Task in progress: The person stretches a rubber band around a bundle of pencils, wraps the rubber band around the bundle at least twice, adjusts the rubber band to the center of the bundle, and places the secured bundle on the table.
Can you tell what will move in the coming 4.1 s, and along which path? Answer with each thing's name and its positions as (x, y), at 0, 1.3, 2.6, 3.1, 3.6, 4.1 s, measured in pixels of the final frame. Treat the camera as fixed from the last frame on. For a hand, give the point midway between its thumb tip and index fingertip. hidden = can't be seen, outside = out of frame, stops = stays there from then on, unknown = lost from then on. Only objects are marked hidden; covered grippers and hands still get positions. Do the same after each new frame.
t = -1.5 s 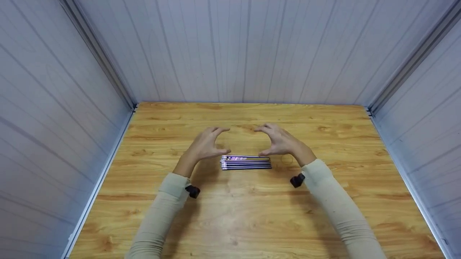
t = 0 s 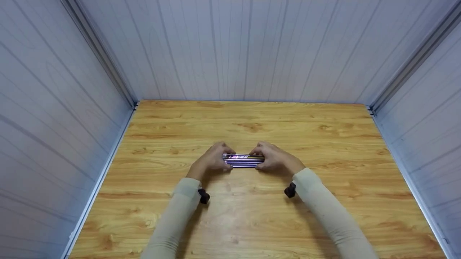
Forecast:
bundle of colored pencils: (244, 160) (244, 160) (244, 159) (245, 153) (245, 149) (245, 148)
left hand: (232, 160) (230, 160) (229, 161) (230, 155) (229, 150) (230, 151)
right hand: (250, 161) (252, 162) (254, 162) (254, 156) (254, 152) (253, 151)

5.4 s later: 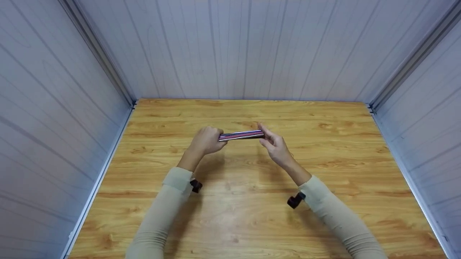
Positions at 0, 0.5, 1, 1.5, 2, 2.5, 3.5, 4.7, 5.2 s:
thin yellow rubber band: hidden hidden (287, 157) (287, 157) (287, 157) (287, 157) (286, 156) (281, 142) (279, 140)
right hand: (258, 130) (257, 131) (257, 133) (268, 128) (279, 142) (281, 157) (282, 161) (282, 135) (279, 134)

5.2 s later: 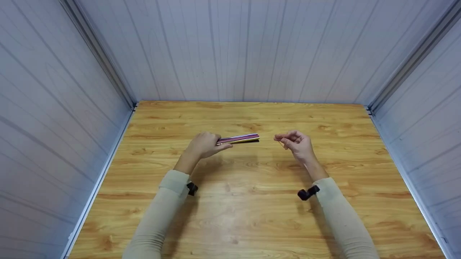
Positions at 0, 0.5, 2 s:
bundle of colored pencils: (232, 140) (231, 139) (242, 135)
thin yellow rubber band: (279, 141) (286, 131) (267, 134)
left hand: (221, 146) (221, 145) (230, 141)
right hand: (279, 136) (277, 129) (256, 134)

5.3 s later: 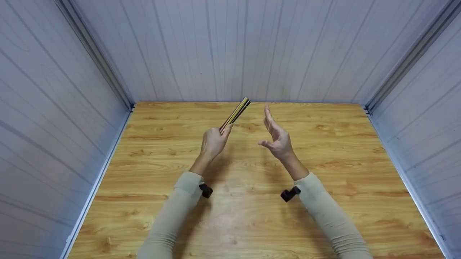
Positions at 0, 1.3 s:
bundle of colored pencils: (231, 119) (236, 131)
thin yellow rubber band: (264, 121) (268, 130)

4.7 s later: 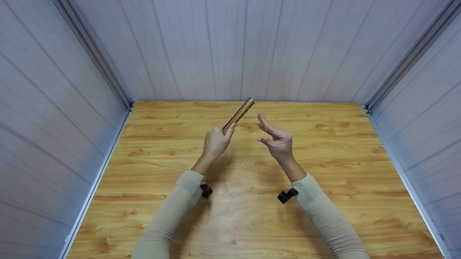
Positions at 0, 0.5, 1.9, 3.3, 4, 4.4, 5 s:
bundle of colored pencils: (235, 119) (233, 119) (237, 135) (241, 138) (240, 137) (240, 138) (248, 141)
thin yellow rubber band: (259, 122) (265, 121) (258, 133) (257, 136) stops
left hand: (228, 131) (228, 131) (222, 138) (226, 142) (225, 142) (228, 142) (238, 143)
right hand: (257, 127) (267, 118) (256, 130) (256, 136) stops

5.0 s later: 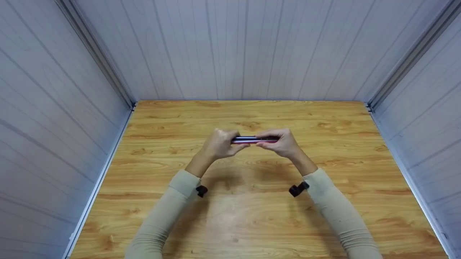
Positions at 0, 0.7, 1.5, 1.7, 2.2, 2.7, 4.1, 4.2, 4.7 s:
left hand: (239, 142) (236, 140) (240, 141) (240, 140) (241, 133) stops

